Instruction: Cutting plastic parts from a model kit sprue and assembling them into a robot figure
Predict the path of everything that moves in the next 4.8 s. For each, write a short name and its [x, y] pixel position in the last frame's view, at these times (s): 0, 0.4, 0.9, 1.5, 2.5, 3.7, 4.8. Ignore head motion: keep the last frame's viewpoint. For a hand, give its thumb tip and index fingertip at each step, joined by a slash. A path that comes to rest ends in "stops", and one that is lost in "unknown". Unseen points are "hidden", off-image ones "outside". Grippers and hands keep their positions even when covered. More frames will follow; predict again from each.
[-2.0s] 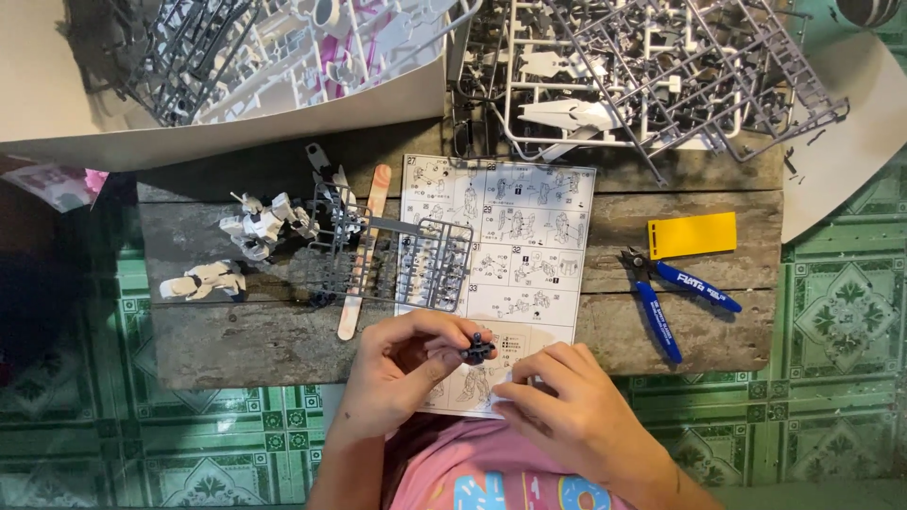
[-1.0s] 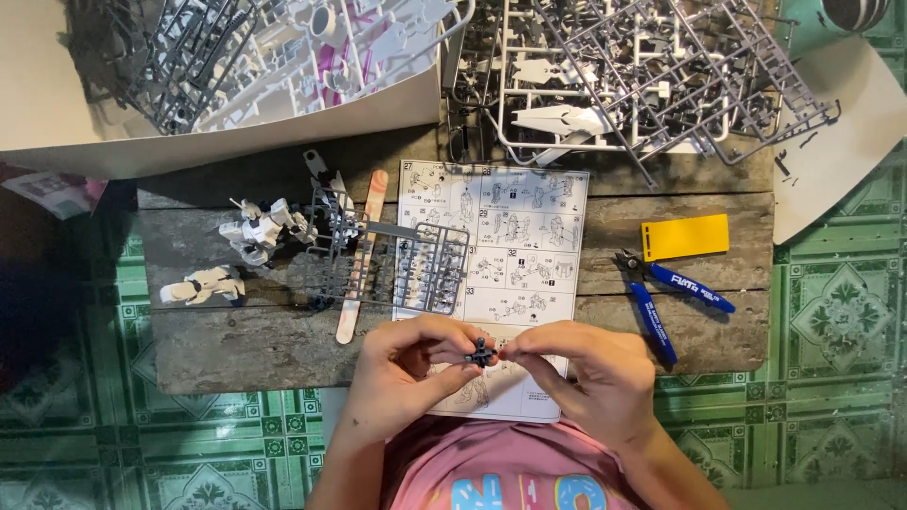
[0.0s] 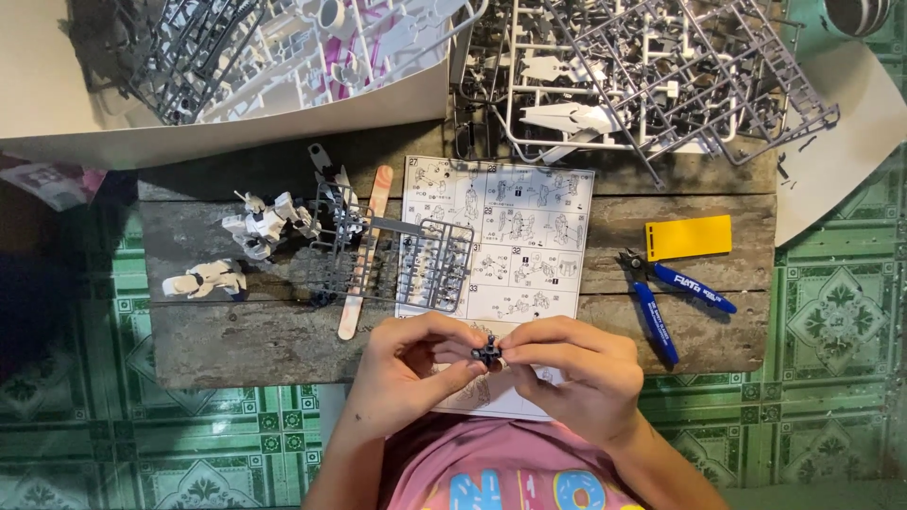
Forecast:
small dark gray model subassembly: [488, 353] [488, 351] [487, 353] [489, 355] [497, 345] [538, 314] [539, 314]
small gray plastic sprue: [393, 259] [393, 259] [393, 259] [393, 259] [393, 259] [400, 262] [500, 314]
left hand: [483, 367]/[479, 346] [485, 366]/[480, 346] [485, 367]/[481, 351] [485, 366]/[481, 350] [493, 359]/[494, 333] [365, 282]/[334, 250] [448, 342]/[438, 284]
right hand: [507, 360]/[511, 355] [510, 353]/[514, 356] [504, 370]/[505, 363] [502, 370]/[518, 361] [514, 351]/[528, 350] [559, 317]/[554, 313] [586, 322]/[593, 300]

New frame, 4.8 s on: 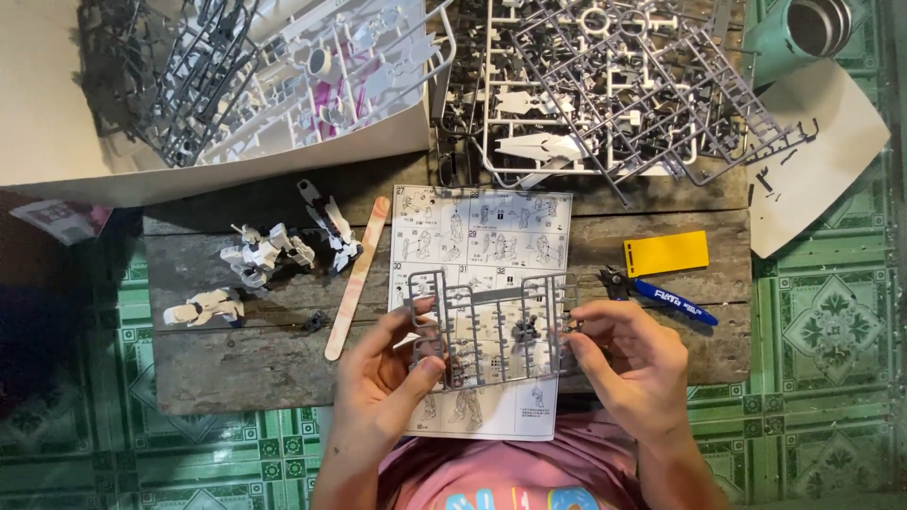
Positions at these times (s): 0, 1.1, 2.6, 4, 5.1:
small gray plastic sprue: [488, 331] [496, 307] [528, 312] [508, 369] [498, 397]
blue-handled nippers: [652, 297] [635, 306] [538, 377] [639, 310] [639, 310]
left hand: [438, 360]/[428, 304] [443, 344]/[433, 302] [474, 347]/[464, 310] [472, 363]/[439, 329] [462, 399]/[453, 383]
right hand: [570, 337]/[577, 315] [630, 346]/[653, 285] [532, 390]/[526, 393] [545, 404]/[533, 378] [544, 406]/[530, 389]

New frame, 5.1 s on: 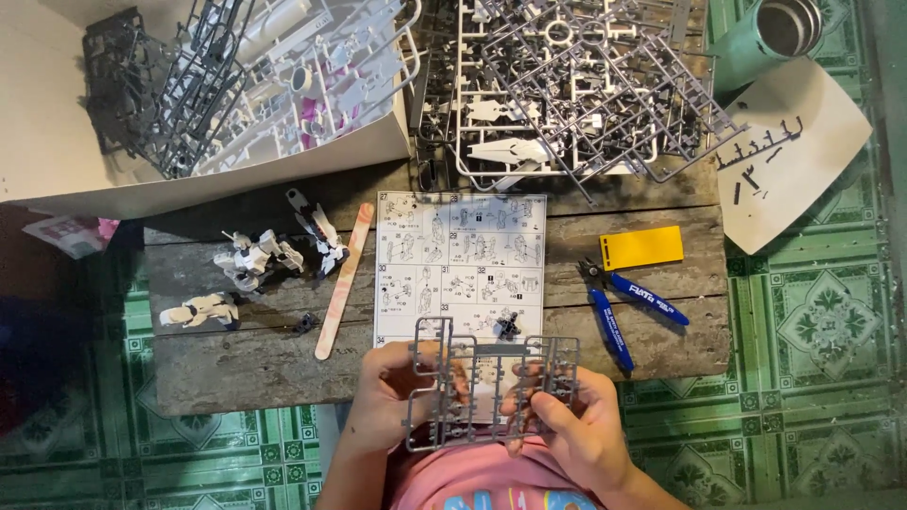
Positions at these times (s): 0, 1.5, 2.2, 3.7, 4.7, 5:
small gray plastic sprue: [490, 390] [483, 418] [482, 417] [422, 262] [387, 254] [387, 254]
tiny gray plastic part: hidden hidden hidden hidden [528, 374] [546, 355]
left hand: [455, 391]/[446, 376] [442, 358]/[436, 385] [433, 418]/[449, 420] [456, 383]/[470, 384] [524, 392]/[514, 370] [513, 347]/[502, 307]
right hand: [535, 398]/[522, 382] [518, 435]/[505, 423] [520, 429]/[504, 410] [458, 277]/[450, 200] [535, 382]/[536, 371] [545, 364]/[557, 361]

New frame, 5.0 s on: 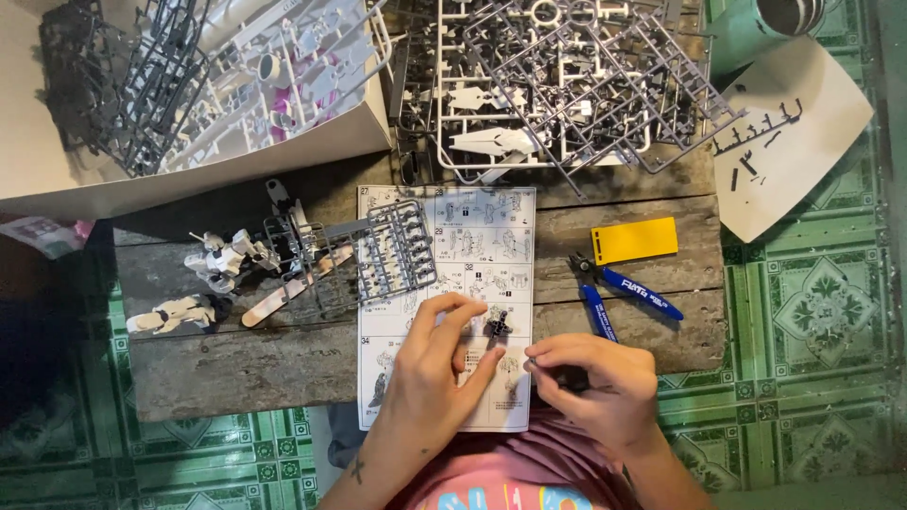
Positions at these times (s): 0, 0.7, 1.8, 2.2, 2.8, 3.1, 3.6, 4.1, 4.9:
small dark gray model subassembly: [497, 326] [485, 344] [438, 358] [440, 362] [467, 361] [478, 361] [476, 356] [472, 362] [474, 372]
tiny gray plastic part: [530, 358] [530, 352] [523, 352] [524, 351] [526, 348] [525, 353] [524, 353] [522, 359] [477, 371]
left hand: [497, 350]/[486, 310] [484, 359]/[484, 336] [455, 370]/[436, 347] [459, 379]/[435, 351] [476, 377]/[463, 351] [484, 382]/[469, 352] [481, 377]/[475, 340] [475, 384]/[465, 344] [473, 386]/[470, 348]
right hand: [530, 368]/[541, 365] [530, 356]/[535, 347] [522, 356]/[528, 348] [527, 355]/[531, 345] [526, 356]/[533, 344] [525, 359]/[530, 351] [526, 358]/[530, 350] [527, 363]/[528, 356] [483, 371]/[483, 367]

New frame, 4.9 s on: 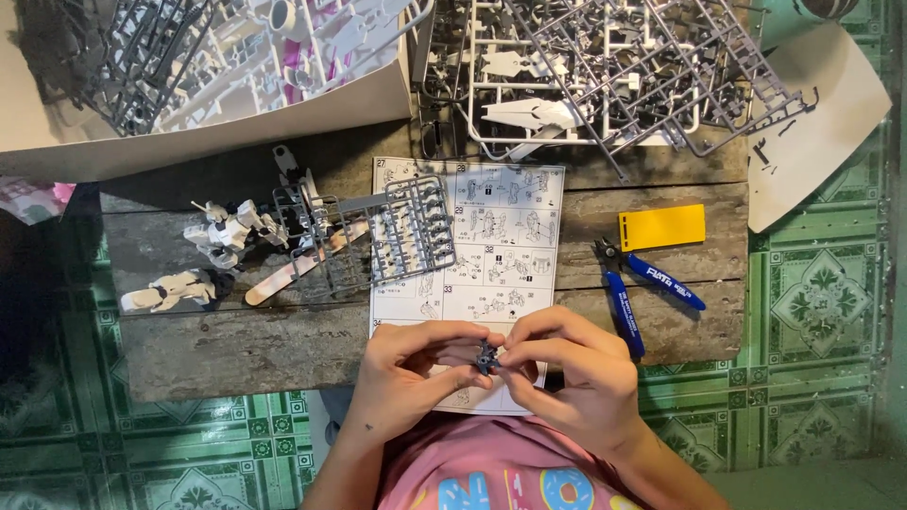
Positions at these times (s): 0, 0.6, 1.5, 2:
small dark gray model subassembly: [486, 358] [482, 353] [478, 349] [484, 340]
left hand: [489, 375]/[487, 335] [490, 373]/[483, 331] [485, 367]/[479, 327] [482, 357]/[484, 316]
right hand: [504, 360]/[505, 356] [499, 358]/[500, 352] [504, 360]/[493, 349] [507, 336]/[496, 329]

